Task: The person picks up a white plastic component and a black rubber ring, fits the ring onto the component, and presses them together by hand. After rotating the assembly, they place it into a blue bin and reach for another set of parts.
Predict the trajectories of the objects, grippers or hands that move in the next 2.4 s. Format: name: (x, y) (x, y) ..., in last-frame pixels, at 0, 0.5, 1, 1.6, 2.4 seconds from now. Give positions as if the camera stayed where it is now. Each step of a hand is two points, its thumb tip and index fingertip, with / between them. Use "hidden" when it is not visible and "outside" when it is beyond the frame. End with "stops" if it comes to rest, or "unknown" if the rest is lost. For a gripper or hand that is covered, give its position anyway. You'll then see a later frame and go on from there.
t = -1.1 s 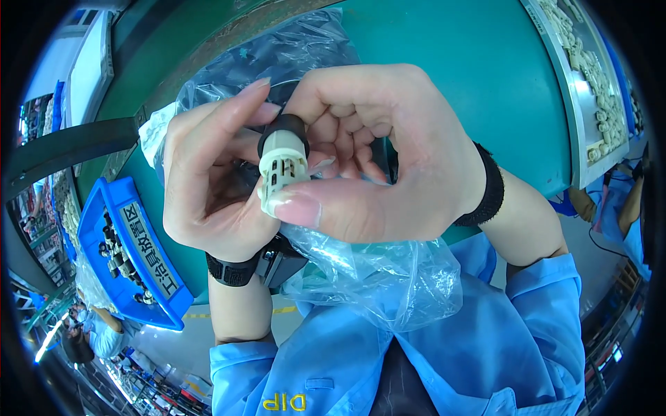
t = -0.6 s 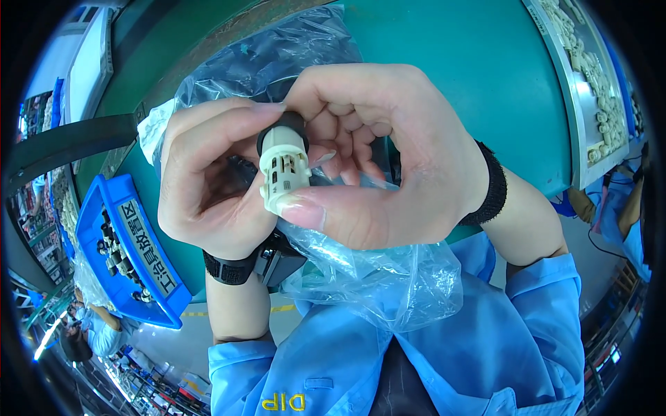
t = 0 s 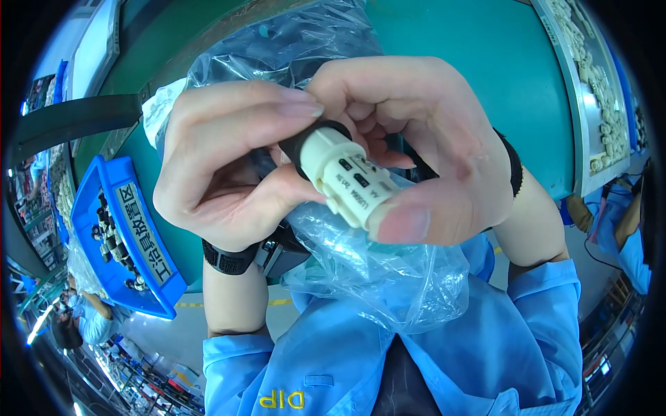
white plastic connector with black ring: (339, 175) (348, 170) (311, 140) (104, 236) hidden
left hand: (331, 169)/(288, 103) (337, 178)/(307, 116) (309, 155)/(285, 108) (117, 243)/(110, 236) (332, 258)/(350, 242)
right hand: (362, 244)/(310, 142) (370, 240)/(304, 126) (352, 198)/(325, 164) (593, 111)/(596, 108) unknown

